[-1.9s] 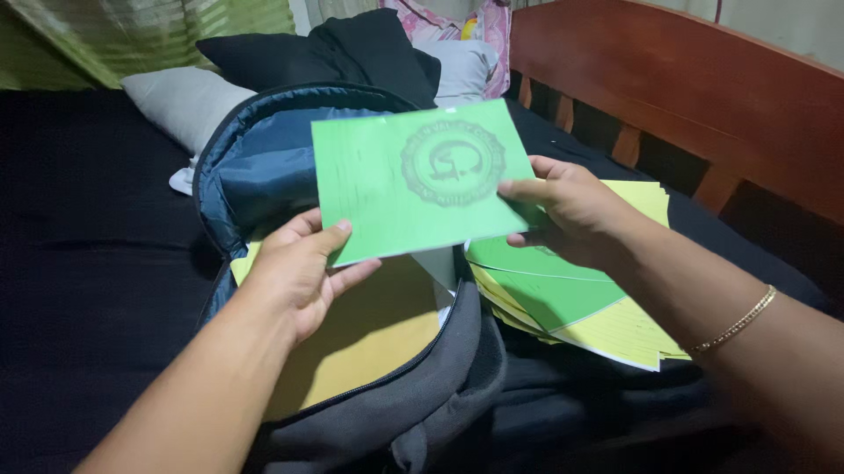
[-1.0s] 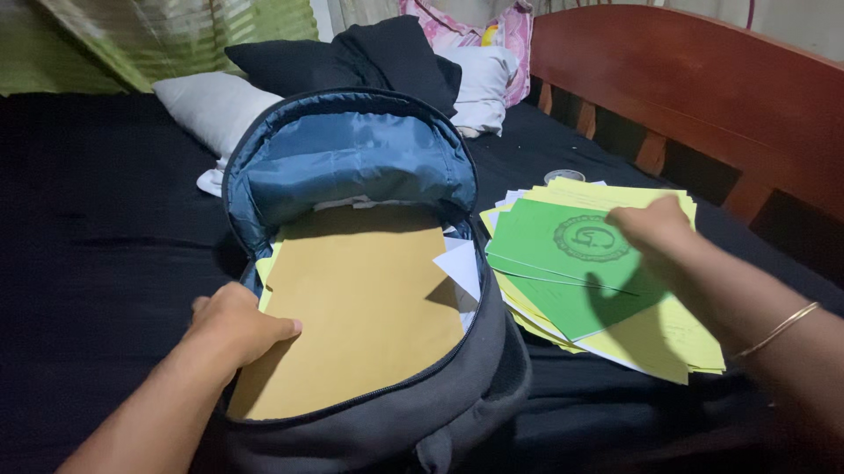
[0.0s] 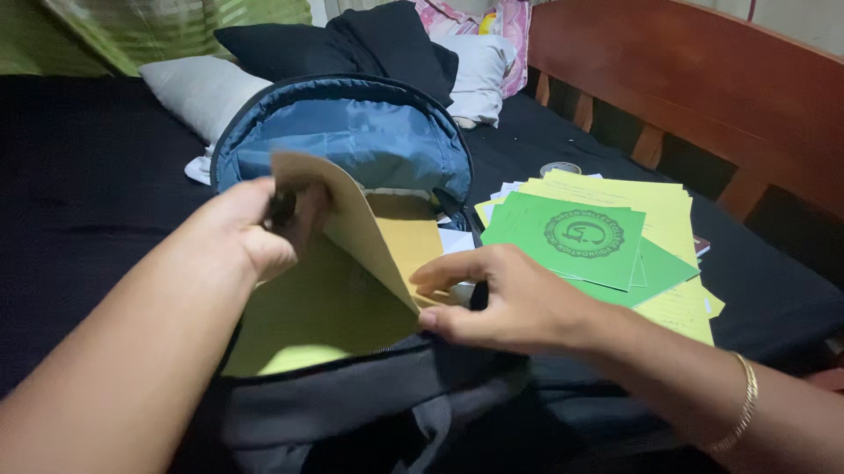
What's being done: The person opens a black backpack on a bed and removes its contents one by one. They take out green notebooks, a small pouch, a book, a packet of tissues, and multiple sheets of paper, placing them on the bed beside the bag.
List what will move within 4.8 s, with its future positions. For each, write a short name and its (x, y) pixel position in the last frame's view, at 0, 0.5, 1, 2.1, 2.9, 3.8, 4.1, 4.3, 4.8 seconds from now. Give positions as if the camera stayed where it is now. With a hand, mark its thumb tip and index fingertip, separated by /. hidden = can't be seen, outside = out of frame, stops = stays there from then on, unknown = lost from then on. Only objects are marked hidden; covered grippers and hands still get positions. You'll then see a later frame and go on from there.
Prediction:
brown paper folder: (363, 237) (379, 275) (362, 237) outside (652, 138) (616, 235) stops
ID photo sheet in plastic sleeve: hidden hidden hidden (333, 252) (333, 252) (344, 261) (379, 166) (485, 150) (592, 203)
left hand: (280, 175)/(311, 185) (404, 341)/(417, 245) (321, 211)/(331, 210) outside (493, 144)/(493, 153) (360, 304)/(336, 288) (329, 200)/(330, 210) (433, 206)/(442, 199) (424, 336)/(414, 282)
right hand: (431, 324)/(417, 284) (487, 283)/(467, 286) (484, 284)/(466, 245) (482, 144)/outside (667, 154)/(652, 149) (649, 200)/(722, 144) (526, 188)/(516, 173) (503, 173)/(478, 171) (602, 200)/(603, 200)

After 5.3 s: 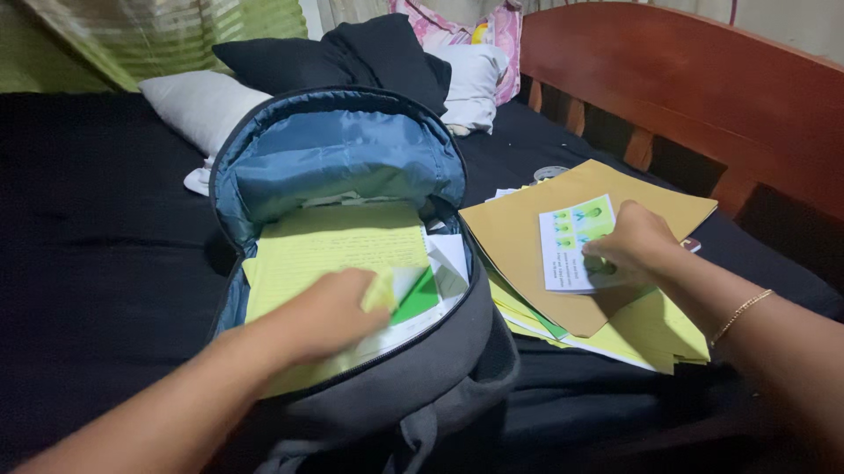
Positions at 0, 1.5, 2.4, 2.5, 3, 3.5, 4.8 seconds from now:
ID photo sheet in plastic sleeve: (579, 244) (593, 256) stops
bunch of yellow lined sheets: (338, 276) (432, 222) (438, 232) (429, 236) (449, 208) (498, 159) (587, 160)
black backpack with blue lining: (356, 279) (356, 279) (345, 285) (339, 288) (339, 293) (327, 280) (350, 269)
left hand: (381, 311)/(372, 296) (366, 180)/(377, 190) (209, 252)/(197, 271) (199, 249)/(190, 271) (204, 290)/(228, 329) (268, 316)/(256, 334) (429, 210)/(421, 218)
right hand: (585, 254)/(614, 237) (469, 224)/(468, 189) (490, 234)/(479, 216) (478, 238)/(463, 218) (483, 214)/(473, 210) (544, 156)/(537, 151) (609, 186)/(606, 194)

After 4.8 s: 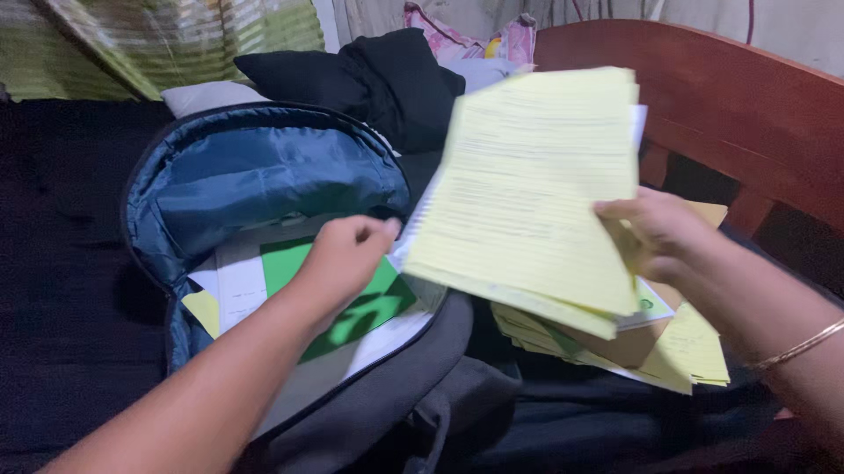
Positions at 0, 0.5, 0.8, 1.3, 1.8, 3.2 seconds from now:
bunch of yellow lined sheets: (534, 198) (588, 256) (576, 271) stops
plain green notebook with white sheets: (336, 296) (336, 296) (336, 290) (321, 277) (442, 204) (578, 253)
left hand: (395, 235)/(391, 242) (387, 347)/(357, 292) (386, 351)/(358, 310) (296, 229)/(314, 255) (417, 151)/(436, 178) (366, 368)/(337, 311)
right hand: (598, 213)/(597, 221) (645, 248)/(654, 245) (585, 231)/(613, 178) (435, 315)/(431, 245) (439, 298)/(441, 255) (639, 244)/(656, 245)

